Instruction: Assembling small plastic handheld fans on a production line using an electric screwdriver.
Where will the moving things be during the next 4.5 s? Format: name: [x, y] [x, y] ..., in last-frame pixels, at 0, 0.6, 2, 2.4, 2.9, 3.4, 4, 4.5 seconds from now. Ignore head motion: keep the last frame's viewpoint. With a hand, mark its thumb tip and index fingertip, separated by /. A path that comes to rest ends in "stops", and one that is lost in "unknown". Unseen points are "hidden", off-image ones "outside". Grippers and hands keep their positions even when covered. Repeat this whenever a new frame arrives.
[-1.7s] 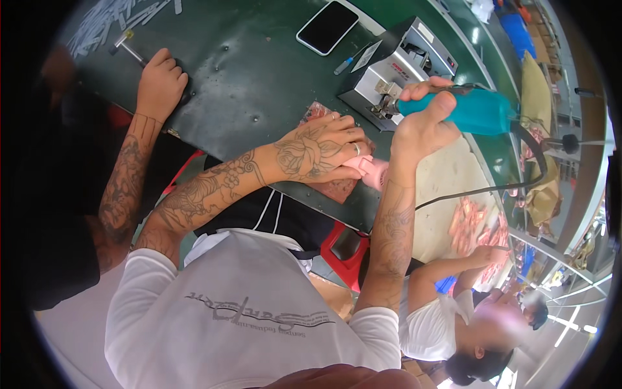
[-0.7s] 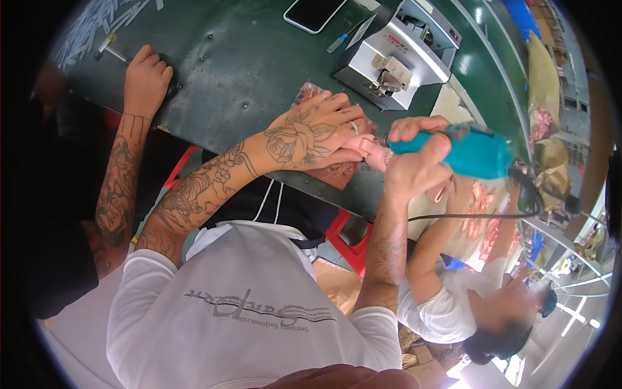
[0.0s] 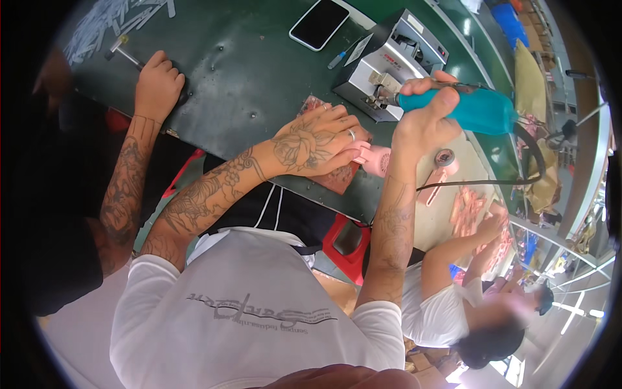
teal electric screwdriver: [465, 107] [453, 171] [433, 242] [427, 246] [428, 245] [455, 192] [444, 186] [445, 191]
pink handheld fan: [369, 157] [368, 155] [228, 7] [128, 59] stops
pink handheld fan: [437, 176] [437, 176] [437, 176] [444, 175] [415, 169] [364, 169] stops
left hand: [354, 156]/[360, 138] [353, 155]/[359, 139] [213, 19]/[212, 6] [442, 200]/[435, 178] [407, 169]/[407, 159] [356, 173]/[362, 151] [353, 173]/[352, 150] [354, 173]/[349, 154]
right hand: [454, 91]/[436, 75] [448, 169]/[426, 136] [427, 251]/[414, 208] [416, 253]/[405, 216] [421, 250]/[413, 213] [464, 210]/[431, 143] [448, 200]/[421, 139] [443, 205]/[420, 137]

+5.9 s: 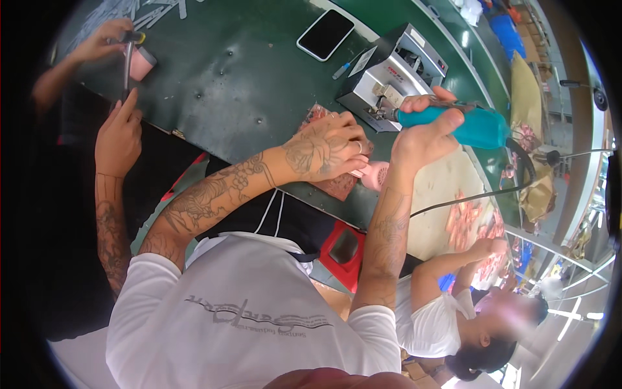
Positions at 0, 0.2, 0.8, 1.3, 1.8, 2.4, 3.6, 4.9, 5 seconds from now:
teal electric screwdriver: [459, 123] [455, 117] [450, 169] [442, 167] [457, 116] [446, 191] [463, 213] [424, 233] [423, 227]
pink handheld fan: [367, 173] [366, 176] [369, 171] [366, 169] [367, 172] [365, 167] [325, 130] [231, 14] [231, 14]
pink handheld fan: hidden hidden hidden hidden [442, 169] [442, 169] [442, 169] [396, 182] [386, 180]
left hand: [363, 171]/[358, 155] [357, 179]/[364, 160] [359, 179]/[360, 150] [361, 179]/[360, 156] [353, 173]/[365, 156] [351, 171]/[360, 157] [311, 129]/[322, 121] [385, 184]/[388, 169] [374, 181]/[380, 167]
right hand: [466, 116]/[435, 92] [449, 106]/[429, 91] [451, 165]/[426, 137] [441, 167]/[413, 148] [452, 104]/[433, 87] [452, 199]/[423, 155] [474, 219]/[460, 189] [418, 237]/[409, 204] [418, 233]/[406, 198]

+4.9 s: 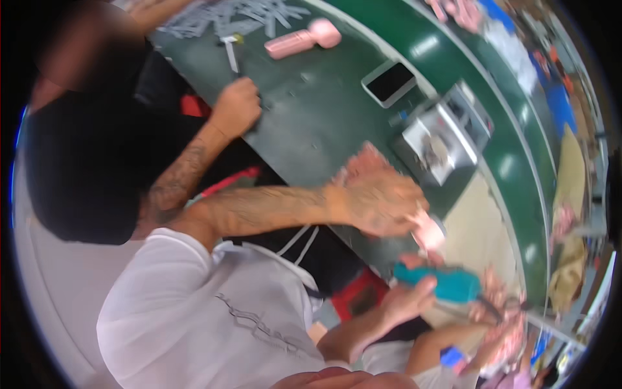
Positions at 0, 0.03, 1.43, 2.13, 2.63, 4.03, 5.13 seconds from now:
teal electric screwdriver: [440, 282] [441, 276] [483, 161] [470, 202] [482, 196] [464, 222] [434, 298]
pink handheld fan: [424, 227] [414, 221] [402, 203] [402, 205] [403, 205] [397, 201] [283, 54]
left hand: [412, 228]/[419, 214] [403, 222]/[411, 209] [388, 209]/[399, 192] [391, 210]/[400, 190] [389, 205]/[401, 188] [386, 198]/[398, 187] [406, 164]/[407, 143]
right hand: [433, 283]/[433, 252] [433, 278]/[431, 245] [487, 147]/[462, 144] [468, 191]/[449, 184] [487, 178]/[465, 161] [456, 219]/[441, 199] [416, 301]/[415, 264]

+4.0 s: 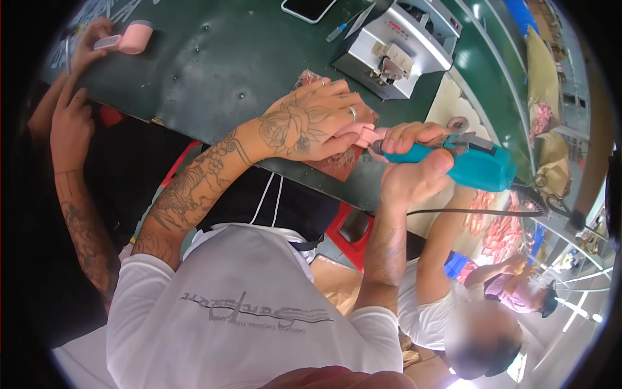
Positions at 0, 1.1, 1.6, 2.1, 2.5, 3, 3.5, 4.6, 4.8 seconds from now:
teal electric screwdriver: [457, 159] [433, 243] [418, 240] [461, 215] [479, 76] [476, 135] [461, 138] [469, 68] [480, 144]
pink handheld fan: [365, 136] [179, 13] stops
pink handheld fan: [457, 126] [457, 126] [456, 138] [378, 146] [367, 148] [369, 145] [368, 150] [367, 143] [370, 143]
left hand: [351, 136]/[362, 118] [366, 93]/[363, 67] [450, 157]/[442, 138] [363, 144]/[358, 129] [363, 139]/[362, 128] [364, 137]/[360, 126] [362, 141]/[360, 130] [358, 130]/[362, 123] [357, 128]/[362, 124]
right hand: [448, 163]/[420, 129] [415, 255]/[403, 207] [402, 248]/[393, 212] [470, 229]/[435, 169] [476, 57]/[442, 45] [481, 122]/[443, 96] [460, 125]/[426, 108] [466, 46]/[432, 47] [491, 125]/[445, 96]

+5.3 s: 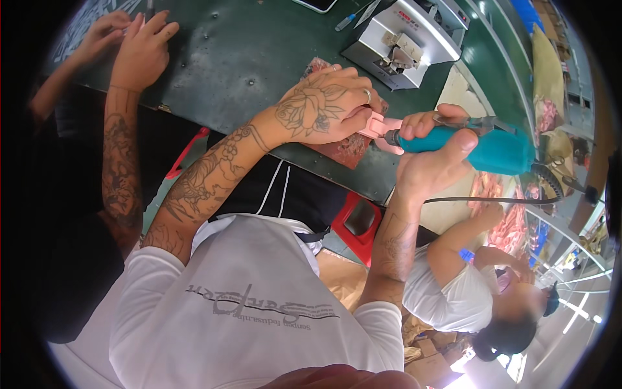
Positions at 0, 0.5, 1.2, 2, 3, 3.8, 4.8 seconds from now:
teal electric screwdriver: [471, 146] [467, 146] [495, 124] [483, 116] [482, 112] [475, 112] [478, 118]
pink handheld fan: [379, 128] [383, 129] [408, 130] [275, 14] outside outside outside
left hand: [364, 116]/[373, 107] [366, 115]/[377, 109] [362, 123]/[353, 106] [241, 11]/[271, 45] [245, 17]/[247, 13] outside outside
right hand: [479, 135]/[436, 110] [453, 131]/[431, 118] [498, 108]/[486, 98] [482, 98]/[464, 88] [479, 95]/[462, 86] [463, 93]/[455, 86] [455, 91]/[459, 79]

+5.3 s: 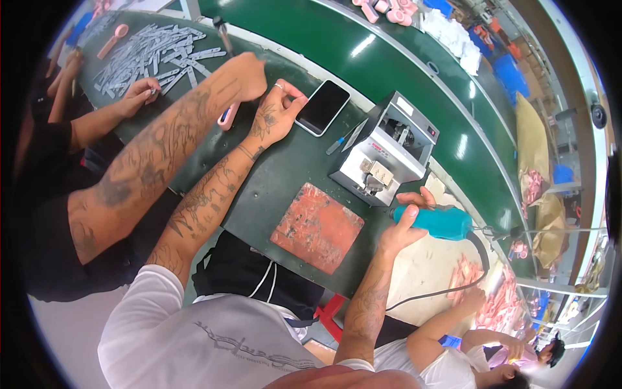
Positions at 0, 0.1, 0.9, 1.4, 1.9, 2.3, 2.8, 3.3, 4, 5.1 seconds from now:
teal electric screwdriver: [435, 221] [434, 223] [418, 184] [426, 191] [441, 214] [444, 214] [442, 214] [439, 211] [435, 209] [441, 213]
left hand: [303, 98]/[297, 98] [304, 94]/[299, 103] [159, 112]/[169, 100] [159, 113]/[170, 100] [225, 97]/[237, 86] [290, 101]/[283, 101] [288, 101]/[272, 111] [290, 102]/[276, 117] [291, 101]/[275, 120] [296, 103]/[273, 121]
right hand: [413, 205]/[421, 188] [410, 204]/[419, 188] [396, 186]/[416, 180] [396, 188]/[414, 185] [415, 194]/[424, 185] [426, 198]/[428, 189] [425, 198]/[414, 197] [422, 196]/[412, 195] [424, 197]/[410, 196] [422, 198]/[417, 194]

